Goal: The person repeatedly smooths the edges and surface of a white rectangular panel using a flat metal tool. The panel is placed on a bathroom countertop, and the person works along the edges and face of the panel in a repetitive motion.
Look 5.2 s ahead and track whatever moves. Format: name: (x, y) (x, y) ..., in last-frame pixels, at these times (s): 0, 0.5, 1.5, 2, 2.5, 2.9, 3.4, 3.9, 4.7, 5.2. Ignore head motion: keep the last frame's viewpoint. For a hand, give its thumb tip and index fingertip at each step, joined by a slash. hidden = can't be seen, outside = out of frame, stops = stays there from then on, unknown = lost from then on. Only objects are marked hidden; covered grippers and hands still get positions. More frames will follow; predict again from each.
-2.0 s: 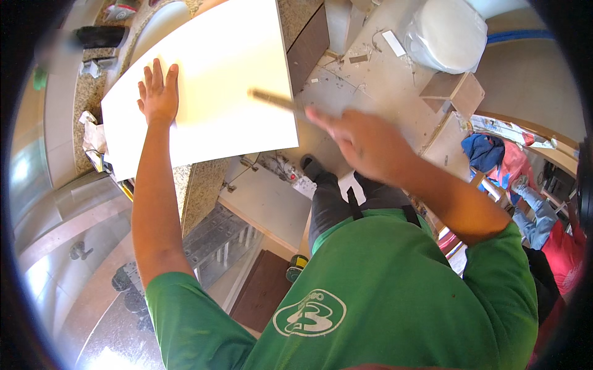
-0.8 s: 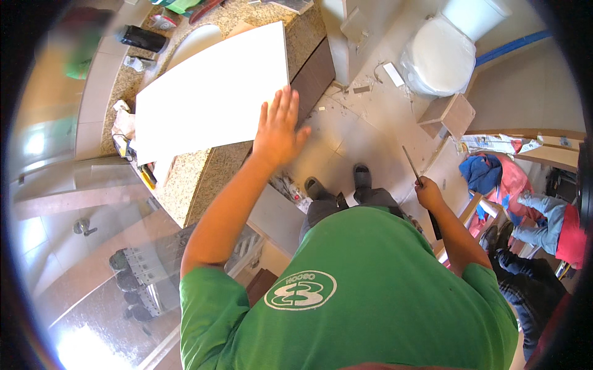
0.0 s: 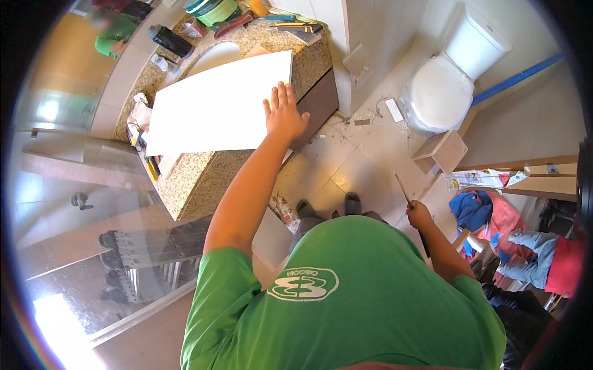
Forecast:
flat metal file with black handle: (410, 203) (402, 195) (378, 168) (369, 167) (403, 182) (410, 210) (416, 211) (411, 212) (405, 210) (412, 206)
left hand: (305, 113)/(285, 85) (304, 155)/(282, 125) (332, 151)/(336, 119) (324, 143)/(330, 149) (295, 143)/(300, 150) (323, 185)/(319, 174) (331, 184)/(332, 174) (318, 190)/(329, 176) (340, 252)/(352, 220) unknown
right hand: (407, 209)/(408, 210) (398, 200)/(399, 203) (377, 190)/(377, 188) (361, 193)/(370, 190) (404, 202)/(401, 200) (412, 227)/(412, 230) (417, 230)/(418, 229) (408, 229)/(410, 228) (400, 225)/(403, 225) (408, 224)/(411, 225)

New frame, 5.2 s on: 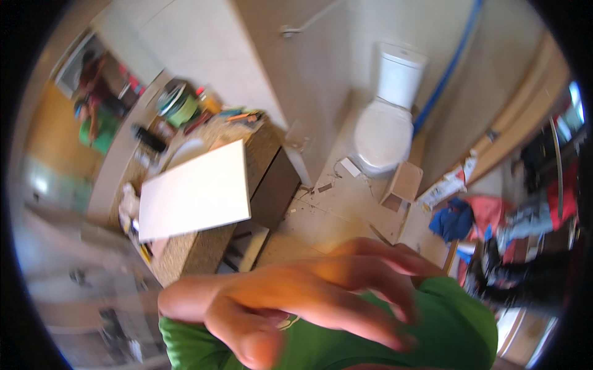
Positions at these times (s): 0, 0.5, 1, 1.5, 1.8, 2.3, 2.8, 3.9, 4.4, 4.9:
flat metal file with black handle: (387, 241) (380, 233) (370, 224) (359, 212) (321, 182) (266, 177) (267, 191) (262, 188) (262, 171) (264, 184)
left hand: outside/(384, 327) outside/(409, 363) outside/(314, 340) (191, 186)/(194, 191) (188, 179)/(181, 178) (197, 173)/(182, 171) (195, 176)/(179, 172) unknown
right hand: (388, 259)/(392, 258) (387, 253)/(390, 253) (388, 253)/(391, 253) (358, 223)/(355, 218) (318, 193)/(319, 193) (272, 181)/(266, 171) (283, 199)/(265, 187) (249, 206)/(262, 195) (268, 179)/(260, 168) (279, 191)/(262, 180)

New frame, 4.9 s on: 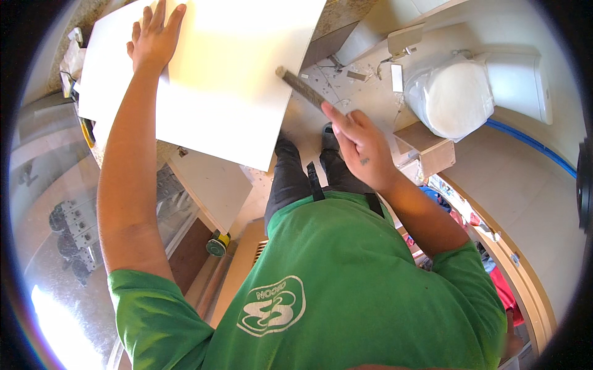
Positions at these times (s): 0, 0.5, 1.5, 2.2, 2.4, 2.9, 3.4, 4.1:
flat metal file with black handle: (321, 104) (319, 87) (324, 54) (330, 63) (318, 28) (320, 60) (317, 74) (308, 58)
right hand: (337, 131)/(324, 103) (335, 111)/(321, 83) (344, 75)/(327, 49) (352, 85)/(332, 56) (340, 54)/(321, 28) (343, 94)/(322, 63) (337, 106)/(321, 72) (329, 92)/(313, 57)

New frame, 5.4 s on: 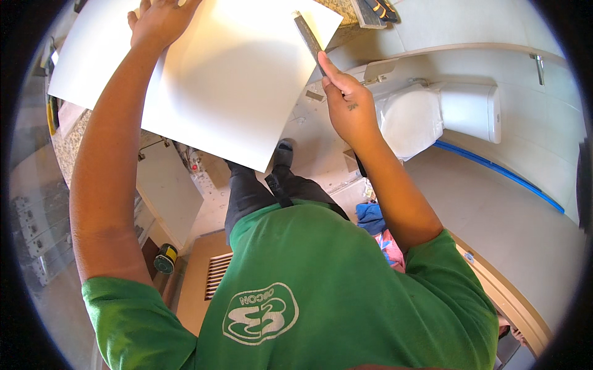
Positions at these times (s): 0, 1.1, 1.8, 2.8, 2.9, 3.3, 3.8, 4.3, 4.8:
flat metal file with black handle: (320, 59) (318, 110) (324, 55) (330, 34) (325, 67) (331, 48) (329, 65) (326, 69) (332, 52)
right hand: (329, 94)/(324, 61) (326, 135)/(327, 102) (334, 103)/(328, 69) (338, 75)/(332, 43) (336, 94)/(331, 62) (342, 81)/(334, 51) (341, 91)/(333, 60) (343, 96)/(329, 64) (341, 74)/(336, 43)

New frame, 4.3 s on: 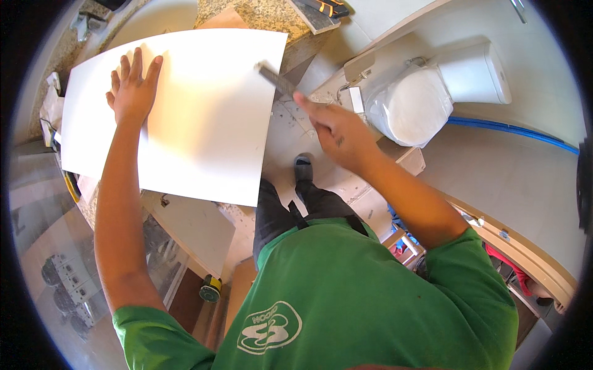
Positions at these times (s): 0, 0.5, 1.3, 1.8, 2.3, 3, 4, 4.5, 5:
flat metal file with black handle: (291, 92) (289, 74) (281, 33) (291, 41) (294, 49) (289, 39) (298, 30) (378, 149) (372, 154)
right hand: (318, 112)/(291, 86) (307, 91)/(289, 64) (308, 65)/(289, 42) (309, 61)/(293, 40) (313, 71)/(296, 49) (313, 66)/(295, 45) (313, 54)/(302, 30) (378, 156)/(376, 139) (372, 162)/(371, 143)

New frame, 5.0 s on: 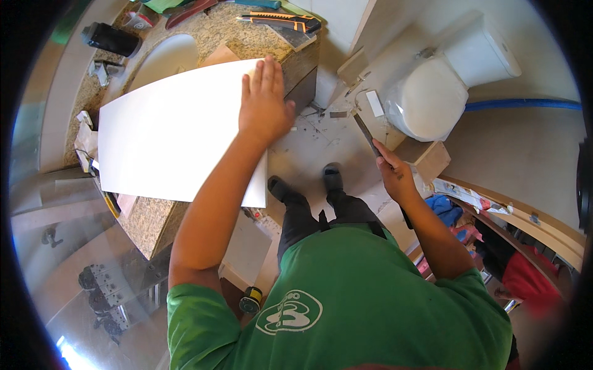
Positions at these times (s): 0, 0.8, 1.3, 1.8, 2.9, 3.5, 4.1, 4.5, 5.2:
flat metal file with black handle: (377, 152) (373, 154) (384, 164) (379, 145) (389, 169) (397, 162) (390, 182) (378, 167) (372, 157)
white rectangular panel: (183, 135) (183, 135) (183, 135) (183, 135) (183, 135) (183, 135) (183, 149) (190, 160) (182, 165)
left hand: (288, 101)/(274, 63) (272, 84)/(264, 57) (269, 49)/(258, 35) (274, 213)/(262, 183) (315, 161)/(302, 130) (325, 177)/(329, 138) (259, 141)/(252, 97) (262, 167)/(259, 126) (269, 177)/(266, 136)
right hand: (378, 159)/(375, 141) (375, 164)/(371, 146) (386, 173)/(383, 155) (373, 151)/(369, 128) (386, 178)/(382, 178) (390, 171)/(394, 171) (389, 194)/(390, 192) (376, 175)/(379, 177) (368, 166)/(373, 168)

